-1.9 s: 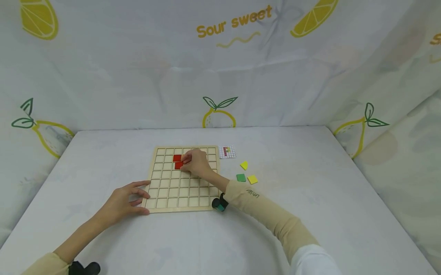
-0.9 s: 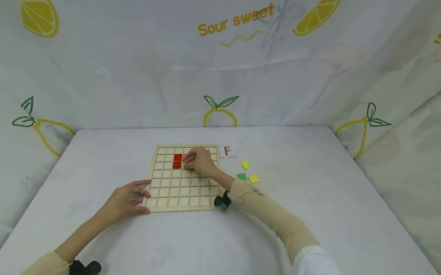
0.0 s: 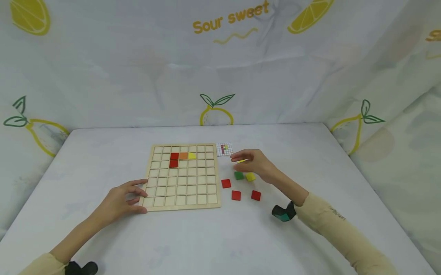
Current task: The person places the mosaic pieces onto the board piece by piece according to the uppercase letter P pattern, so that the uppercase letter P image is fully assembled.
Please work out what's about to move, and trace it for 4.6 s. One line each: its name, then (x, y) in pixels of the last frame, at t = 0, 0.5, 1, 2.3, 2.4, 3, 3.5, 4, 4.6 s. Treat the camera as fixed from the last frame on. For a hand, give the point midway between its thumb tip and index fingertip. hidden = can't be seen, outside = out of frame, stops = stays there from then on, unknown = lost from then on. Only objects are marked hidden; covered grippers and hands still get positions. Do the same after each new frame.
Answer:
red square mosaic tile: (256, 196) (256, 196) (256, 196) (255, 190) (255, 189) (250, 178) (235, 175) (217, 173) (193, 173)
right hand: (238, 163) (255, 181) (265, 193) (262, 191) (262, 189) (257, 179) (242, 175) (224, 173) (200, 174)

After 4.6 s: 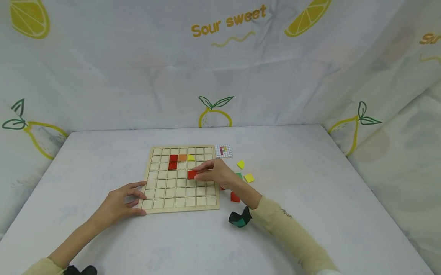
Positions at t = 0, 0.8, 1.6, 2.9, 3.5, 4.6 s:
red square mosaic tile: (192, 175) (181, 171) (175, 173) stops
right hand: (199, 175) (187, 171) (181, 174) (180, 174) (180, 174) (228, 174)

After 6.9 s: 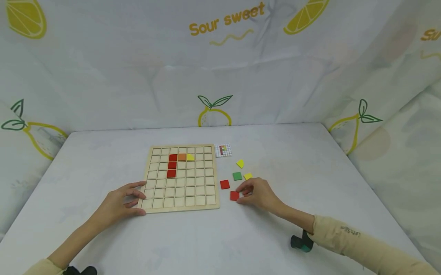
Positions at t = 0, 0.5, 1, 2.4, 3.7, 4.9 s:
red square mosaic tile: (235, 196) (239, 192) (241, 192) (230, 179) (200, 182) (179, 182)
right hand: (242, 197) (246, 193) (249, 191) (237, 180) (207, 182) (185, 182)

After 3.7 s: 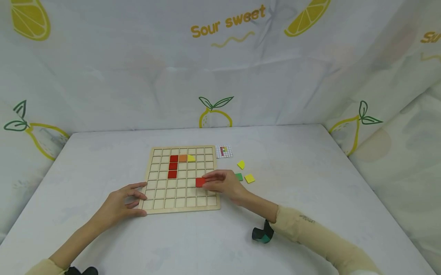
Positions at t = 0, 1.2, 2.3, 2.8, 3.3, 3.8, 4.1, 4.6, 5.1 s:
red square mosaic tile: (201, 183) (180, 183) (175, 182) (173, 183) stops
right hand: (208, 183) (186, 183) (181, 183) (181, 183) (180, 184) (180, 183) (179, 184) (180, 183) (186, 181)

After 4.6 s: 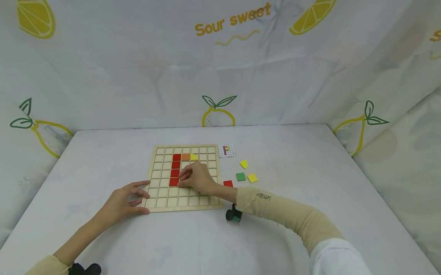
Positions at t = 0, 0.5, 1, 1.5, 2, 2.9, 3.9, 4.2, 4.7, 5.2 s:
red square mosaic tile: (228, 184) (228, 184) (228, 184) (228, 184) (228, 190) (231, 205) (232, 201) (234, 197) (238, 190) (234, 185)
right hand: (182, 182) (189, 180) (216, 170) (228, 174) (225, 182) (240, 198) (238, 203) (242, 200) (246, 192) (242, 185)

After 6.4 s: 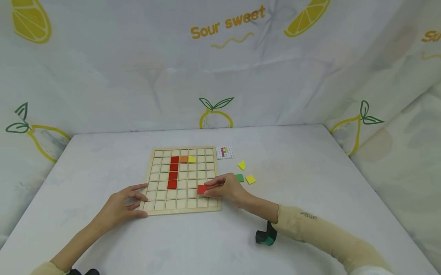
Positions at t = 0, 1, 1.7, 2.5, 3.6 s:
red square mosaic tile: (203, 189) (177, 192) (173, 193) stops
right hand: (210, 191) (184, 194) (182, 194) (180, 194) (240, 174)

